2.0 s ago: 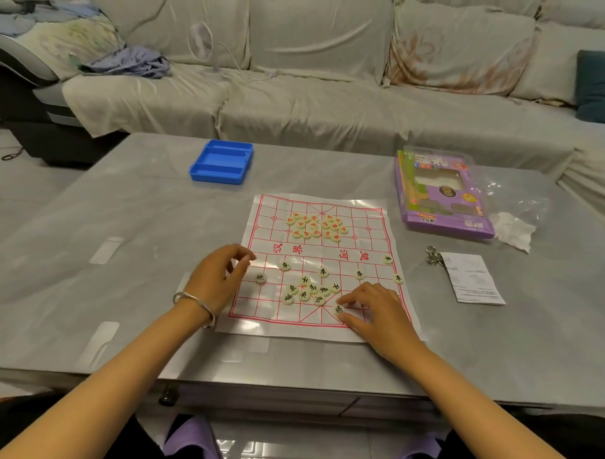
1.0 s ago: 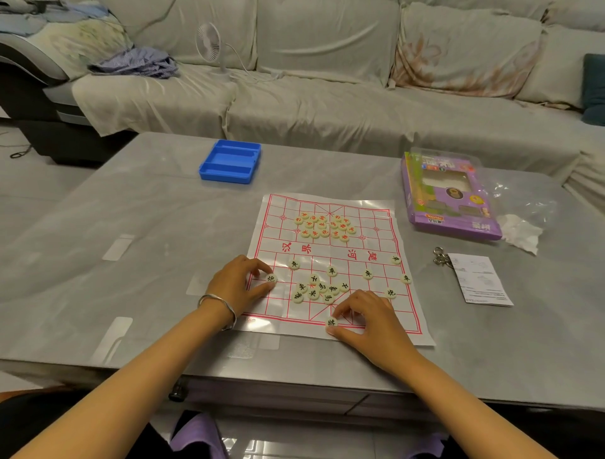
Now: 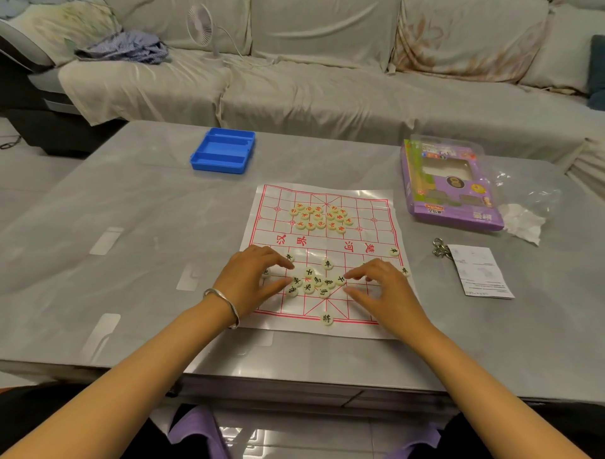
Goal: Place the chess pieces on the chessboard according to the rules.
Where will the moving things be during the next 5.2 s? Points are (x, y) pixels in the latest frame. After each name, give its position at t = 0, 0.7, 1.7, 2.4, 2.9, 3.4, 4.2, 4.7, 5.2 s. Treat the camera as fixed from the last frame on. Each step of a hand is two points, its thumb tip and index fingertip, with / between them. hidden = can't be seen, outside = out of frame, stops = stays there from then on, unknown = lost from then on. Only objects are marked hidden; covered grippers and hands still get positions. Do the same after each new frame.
black horse chess piece: (323, 292) (320, 288) (337, 293) (363, 302) (362, 318) (348, 320) (350, 318) (351, 290) (352, 290)
black horse chess piece: hidden hidden hidden (297, 273) (281, 271) (282, 276) (293, 304) (274, 283) hidden
left hand: (293, 277)/(294, 261) (313, 290)/(311, 272) (326, 274)/(321, 261) (302, 276)/(304, 262) (285, 275)/(284, 260) (287, 278)/(285, 262) (298, 306)/(299, 292) (287, 279)/(283, 265) (315, 266)/(309, 255)
right hand: (343, 288)/(343, 277) (316, 295)/(320, 285) (329, 294)/(329, 280) (358, 306)/(358, 295) (357, 322)/(356, 308) (341, 323)/(342, 312) (346, 322)/(344, 309) (346, 292)/(346, 279) (332, 276)/(335, 264)

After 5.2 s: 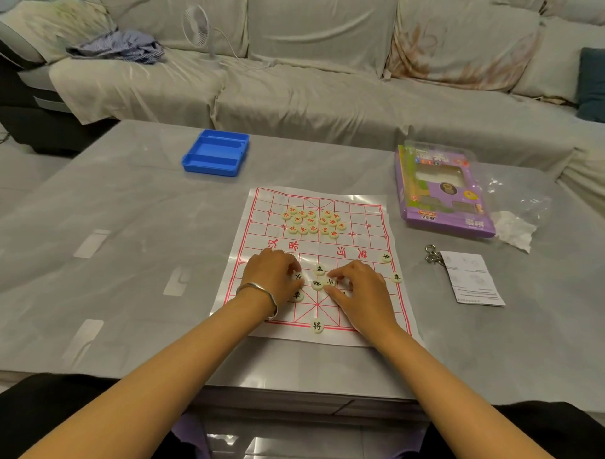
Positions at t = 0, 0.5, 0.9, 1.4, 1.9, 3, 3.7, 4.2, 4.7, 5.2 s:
black advisor chess piece: (298, 276) (291, 316) (291, 322) stops
black advisor chess piece: (331, 282) (349, 321) (350, 326) (343, 328) stops
black elephant chess piece: hidden hidden hidden hidden hidden (282, 294) (271, 319) hidden hidden hidden
black elephant chess piece: (318, 284) (318, 284) (318, 284) (318, 284) (318, 284) (324, 294) (343, 305) (353, 302) (368, 328) (366, 328)
left hand: (307, 271)/(301, 260) (297, 317)/(300, 301) (298, 323)/(300, 301) (300, 323)/(305, 299) (298, 286)/(297, 268) (292, 296)/(282, 282) (278, 322)/(271, 306) (279, 318)/(280, 295) (346, 334)/(343, 308) (350, 330)/(345, 312)
right hand: (323, 282)/(327, 270) (339, 325)/(344, 312) (348, 331)/(343, 316) (340, 330)/(339, 317) (325, 294)/(330, 284) (319, 300)/(318, 287) (341, 310)/(339, 298) (352, 309)/(348, 293) (366, 333)/(361, 318) (363, 334)/(357, 317)

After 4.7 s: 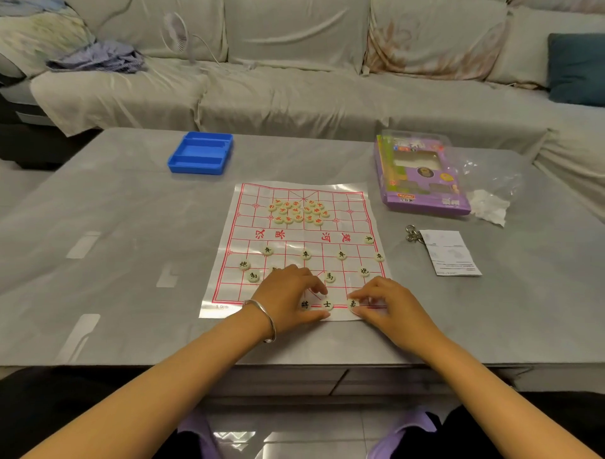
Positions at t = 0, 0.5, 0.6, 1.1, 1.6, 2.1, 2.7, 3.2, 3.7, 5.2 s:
black horse chess piece: (330, 277) (330, 277) (330, 277) (331, 276) (309, 269) (295, 277) (301, 272) (345, 276) (375, 301) (373, 307)
black horse chess piece: (253, 276) (253, 276) (253, 276) (253, 276) (249, 274) (236, 297) (236, 301) hidden hidden (236, 302)
black soldier chess piece: (369, 239) (369, 239) (369, 239) (369, 239) (369, 239) (369, 239) (369, 239) (369, 239) (369, 239) (356, 232)
left hand: (332, 309)/(329, 287) (336, 306)/(331, 291) (336, 305)/(331, 288) (251, 262)/(250, 255) (254, 275)/(251, 262) (242, 300)/(243, 287) (241, 305)/(245, 287) (289, 282)/(291, 267) (305, 280)/(306, 264) (253, 243)/(259, 236)
right hand: (351, 308)/(347, 296) (349, 309)/(342, 295) (349, 308)/(343, 291) (326, 280)/(326, 267) (304, 275)/(304, 263) (289, 283)/(289, 272) (298, 278)/(296, 267) (343, 282)/(341, 267) (371, 307)/(370, 294) (350, 230)/(353, 225)

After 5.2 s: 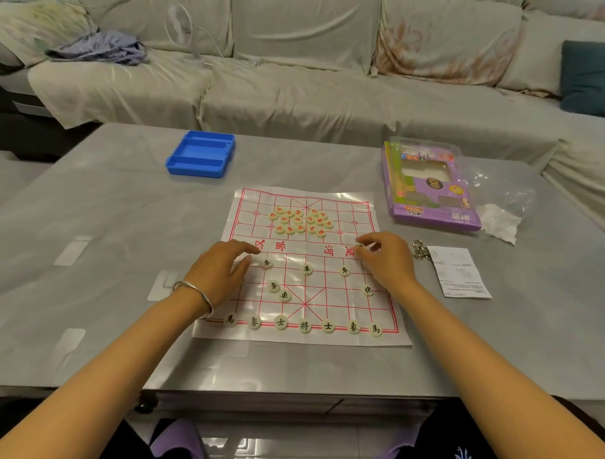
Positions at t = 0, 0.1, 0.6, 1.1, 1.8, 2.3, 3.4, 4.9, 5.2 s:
black soldier chess piece: (360, 246) (331, 243) (236, 253) (227, 259) hidden hidden (227, 262) stops
black chariot chess piece: (274, 287) (274, 287) (274, 287) (274, 287) (274, 287) (270, 283) (214, 318) (207, 321) (207, 321)
black chariot chess piece: (285, 295) (285, 295) (285, 295) (285, 295) (285, 295) (293, 290) (398, 328) stops
left hand: (251, 256)/(258, 247) (238, 252)/(248, 243) (203, 261)/(212, 236) (200, 258)/(205, 233) (261, 276)/(266, 256) (276, 278)/(279, 266) (216, 319)/(219, 305) (382, 334)/(375, 310) (380, 329)/(377, 312)
right hand: (354, 244)/(357, 238) (329, 245)/(330, 234) (228, 252)/(229, 242) (219, 257)/(221, 248) (282, 285)/(283, 277) (288, 292)/(291, 278) (393, 331)/(394, 318) stops

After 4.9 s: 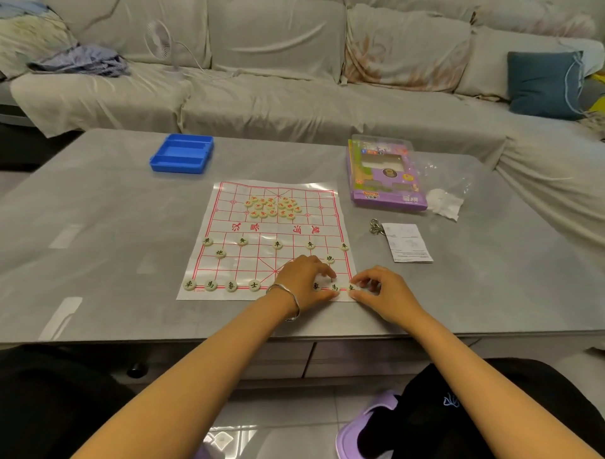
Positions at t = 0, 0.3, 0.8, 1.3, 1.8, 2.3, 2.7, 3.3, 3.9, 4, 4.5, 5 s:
bunch of red chess pieces: (273, 207) (273, 207) (273, 207) (273, 207) (278, 206) (282, 204) (280, 200) (275, 198) (286, 203) (286, 200) (265, 189) (265, 189)
left hand: (339, 291)/(336, 274) (338, 287)/(337, 275) (340, 288)/(335, 275) (260, 207)/(264, 202) (269, 211)/(269, 190) (275, 204)/(275, 183) (282, 217)/(288, 202) (259, 197)/(263, 193) (276, 197)/(283, 187) (275, 192)/(282, 181) (252, 211)/(255, 204) (263, 218)/(263, 212)
right hand: (349, 292)/(349, 281) (349, 291)/(349, 281) (349, 292)/(350, 280) (336, 224)/(334, 220) (291, 212)/(285, 195) (297, 205)/(290, 193) (297, 210)/(289, 200) (302, 205)/(296, 198) (301, 196)/(296, 192) (311, 192)/(304, 187) (301, 219)/(292, 210) (299, 218)/(292, 211)

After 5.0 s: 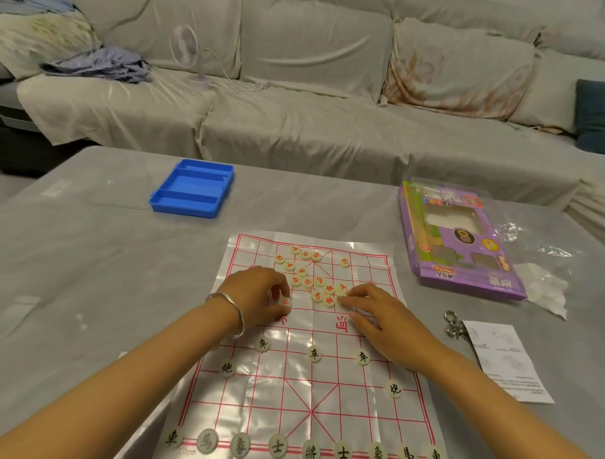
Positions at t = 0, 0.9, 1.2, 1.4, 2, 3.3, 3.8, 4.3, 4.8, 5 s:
red soldier chess piece: (285, 302) (225, 283) (224, 283) (224, 281) hidden hidden hidden (225, 282) hidden hidden
red soldier chess piece: hidden (296, 284) (279, 296) (280, 297) (274, 289) (271, 287) (269, 285) hidden hidden hidden
bunch of red chess pieces: (310, 276) (310, 276) (310, 276) (310, 276) (310, 276) (310, 276) (310, 276) (310, 274) (323, 267) (313, 263)
left hand: (294, 302)/(292, 289) (232, 287)/(232, 271) (229, 281)/(230, 269) (230, 282)/(231, 269) (262, 285)/(263, 262) (277, 289)/(274, 275) (278, 291)/(273, 271) (328, 319)/(338, 294) (311, 264)/(321, 248) (297, 272)/(303, 256)
right hand: (346, 309)/(335, 292) (295, 288)/(291, 277) (274, 298)/(268, 288) (273, 298)/(275, 284) (278, 288)/(279, 268) (340, 291)/(339, 276) (353, 288)/(349, 267) (346, 301)/(334, 275) (341, 309)/(324, 289) (325, 309)/(311, 289)

